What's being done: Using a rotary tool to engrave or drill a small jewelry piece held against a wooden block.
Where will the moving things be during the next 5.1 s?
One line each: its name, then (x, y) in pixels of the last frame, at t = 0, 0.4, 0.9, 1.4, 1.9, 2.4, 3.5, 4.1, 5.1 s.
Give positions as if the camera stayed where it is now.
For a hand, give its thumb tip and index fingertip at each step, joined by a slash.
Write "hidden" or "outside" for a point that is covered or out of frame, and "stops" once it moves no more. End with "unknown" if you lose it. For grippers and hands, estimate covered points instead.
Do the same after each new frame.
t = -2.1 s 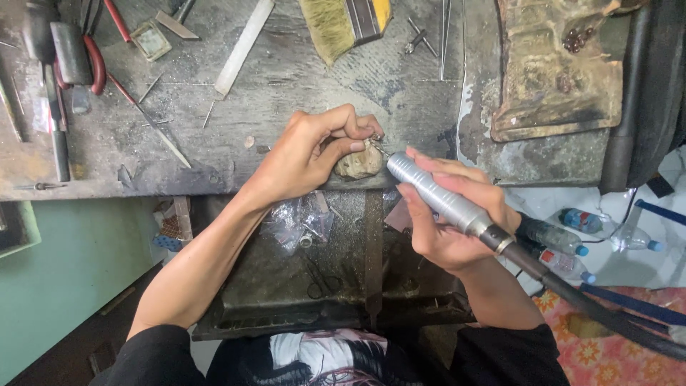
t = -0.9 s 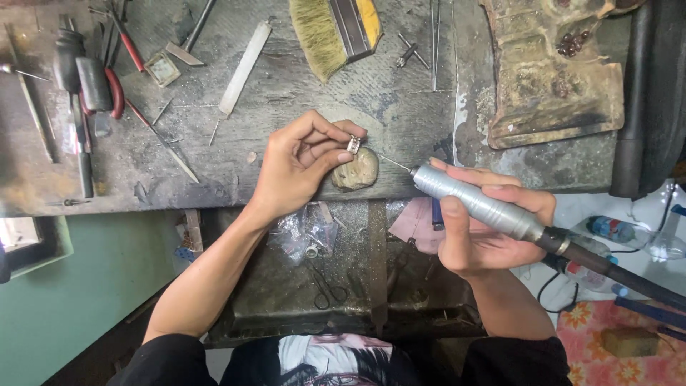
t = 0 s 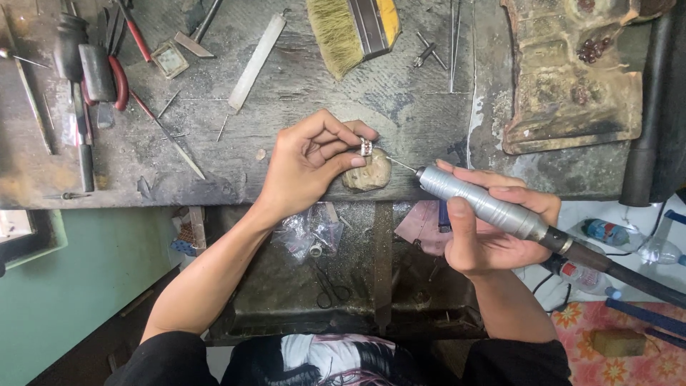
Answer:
silver rotary tool handpiece: (485, 205) (483, 204) (479, 199) (470, 193) (467, 187) (461, 193) (461, 192) (462, 189) (504, 201)
small silver ring: (367, 148) (366, 148) (366, 147) (377, 152) (378, 153) (380, 152) (379, 153) (379, 154) (372, 147)
left hand: (363, 161)/(351, 147) (363, 162)/(351, 147) (363, 161)/(352, 146) (370, 159)/(362, 164) (370, 158)/(363, 161) (363, 158)/(360, 163) (369, 158)/(362, 164) (370, 159)/(361, 164) (367, 156)/(375, 132)
right hand: (456, 199)/(500, 194) (455, 197)/(498, 193) (450, 194)/(497, 190) (441, 189)/(489, 183) (433, 180)/(471, 171) (425, 183)/(457, 170) (414, 184)/(443, 167) (415, 181)/(449, 163) (470, 191)/(507, 180)

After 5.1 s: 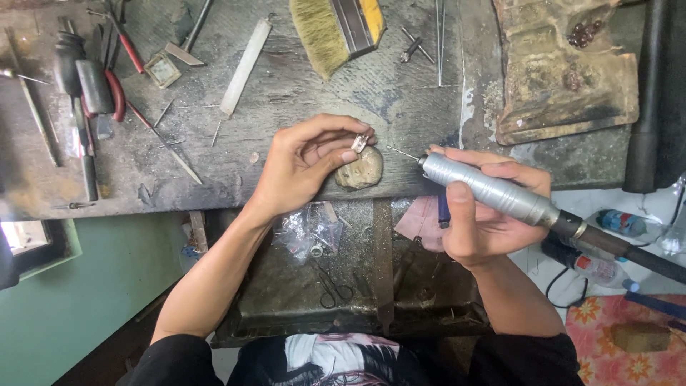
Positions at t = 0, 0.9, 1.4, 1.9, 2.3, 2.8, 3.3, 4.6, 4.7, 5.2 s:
silver rotary tool handpiece: (489, 191) (484, 177) (521, 115) (492, 40) (492, 40) (492, 40) (492, 40) (471, 22) (469, 23) (499, 112)
small silver ring: (359, 144) (346, 132) (345, 136) (345, 148) (338, 150) (339, 155) (338, 161) (341, 152) (341, 152) (349, 148)
yellow-handled paintbrush: (338, 29) (338, 29) (338, 29) (338, 29) (314, 16) (342, 48) (379, 176) outside stops
left hand: (355, 154)/(361, 129) (340, 136)/(349, 119) (347, 149)/(351, 119) (349, 160)/(340, 115) (349, 163)/(330, 114) (350, 164)/(331, 119) (346, 163)/(333, 122) (344, 164)/(335, 120) (343, 163)/(335, 123) (347, 158)/(345, 123)
right hand: (454, 182)/(492, 170) (459, 170)/(503, 163) (520, 122)/(526, 99) (494, 122)/(577, 50) (298, 42)/outside (335, 61)/(355, 37) (387, 186)/(399, 169) (465, 66)/(486, 28) (462, 64)/(484, 27) (499, 105)/(533, 91)

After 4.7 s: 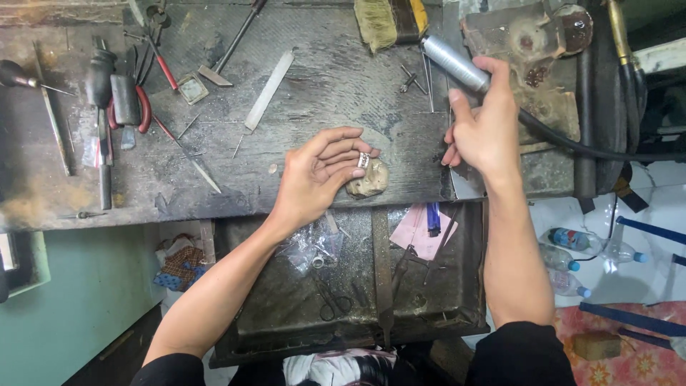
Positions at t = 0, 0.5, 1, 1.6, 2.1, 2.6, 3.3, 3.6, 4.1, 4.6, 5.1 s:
silver rotary tool handpiece: (457, 64) (486, 131) (528, 208) (467, 164) (456, 192) (456, 194) (452, 193) stops
small silver ring: (363, 160) (367, 158) (372, 157) (374, 156) (378, 159) stops
left hand: (365, 170)/(360, 136) (365, 167)/(365, 137) (368, 167)/(368, 137) (370, 163)/(376, 146) (370, 164)/(373, 161) (369, 163)/(370, 163) stops
right hand: (456, 94)/(471, 67) (491, 123)/(514, 114) (551, 207)/(540, 191) (451, 164)/(491, 146) (438, 185)/(486, 182) (435, 189)/(483, 192) (433, 187)/(477, 188) (433, 186)/(476, 187) (431, 184)/(474, 184) (425, 177)/(463, 177) (421, 180)/(460, 176)

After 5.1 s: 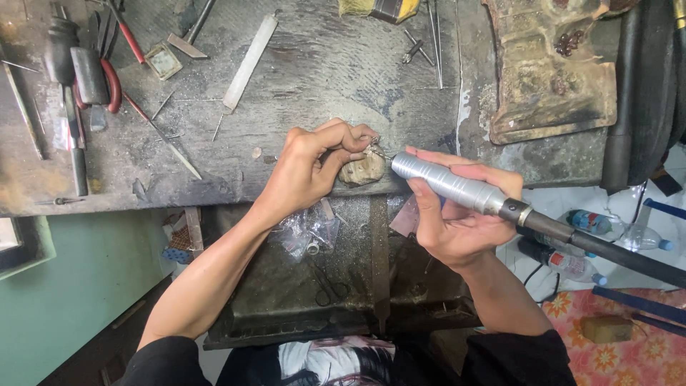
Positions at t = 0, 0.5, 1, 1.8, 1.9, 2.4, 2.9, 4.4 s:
silver rotary tool handpiece: (450, 184) (449, 182) (451, 182) (450, 183) (450, 185) (479, 189) (460, 188) (481, 196)
left hand: (351, 147)/(356, 155) (352, 146)/(355, 155) (351, 148)/(355, 155) (355, 147)/(355, 156) (355, 149)/(354, 156) (362, 151)/(352, 156) (364, 151)/(362, 152) (362, 150)/(375, 126)
right hand: (414, 175)/(460, 173) (415, 173)/(461, 168) (418, 174)/(462, 167) (412, 175)/(459, 170) (412, 175)/(460, 173) (445, 182)/(497, 180) (432, 182)/(476, 180) (454, 191)/(501, 186)

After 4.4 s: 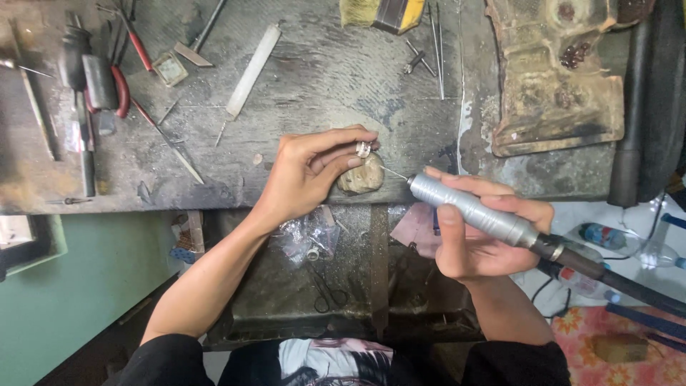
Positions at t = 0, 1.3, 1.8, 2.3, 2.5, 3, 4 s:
silver rotary tool handpiece: (474, 210) (461, 201) (461, 200) (463, 196) (465, 195) (452, 195) (435, 202)
left hand: (359, 160)/(373, 136) (356, 162)/(362, 140) (355, 162)/(362, 140) (355, 159)/(365, 130) (358, 159)/(358, 159) (361, 158)/(355, 161) (350, 158)/(352, 164)
right hand: (447, 205)/(495, 201) (442, 195)/(482, 194) (440, 194)/(479, 193) (445, 189)/(483, 187) (445, 193)/(488, 189) (430, 193)/(472, 187) (401, 190)/(438, 185)

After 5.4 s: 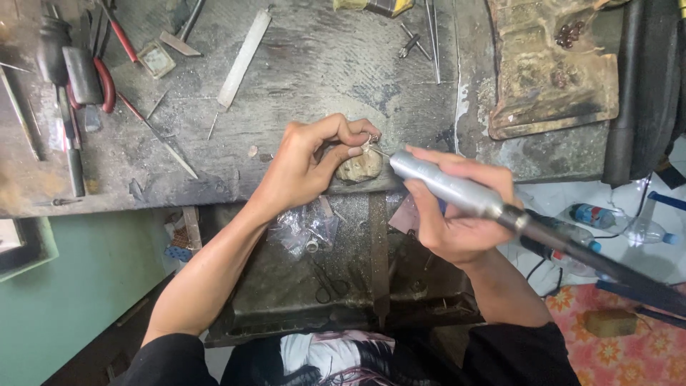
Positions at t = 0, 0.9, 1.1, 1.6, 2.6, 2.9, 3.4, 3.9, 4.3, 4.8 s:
silver rotary tool handpiece: (448, 186) (474, 175) (472, 175) (471, 175) (458, 182) (457, 179) (445, 185) (446, 181) (445, 185) (493, 196)
left hand: (358, 147)/(355, 151) (360, 147)/(357, 123) (358, 147)/(358, 123) (358, 147)/(357, 124) (360, 143)/(372, 139) (360, 146)/(353, 150) (352, 143)/(352, 149) (351, 144)/(352, 148) (353, 146)/(352, 150) (362, 147)/(368, 122)
right hand: (409, 175)/(446, 167) (451, 171)/(493, 167) (450, 172)/(492, 168) (450, 173)/(491, 169) (431, 174)/(478, 178) (429, 173)/(476, 175) (410, 176)/(457, 174) (405, 171)/(450, 166) (404, 177)/(447, 170) (455, 181)/(507, 181)

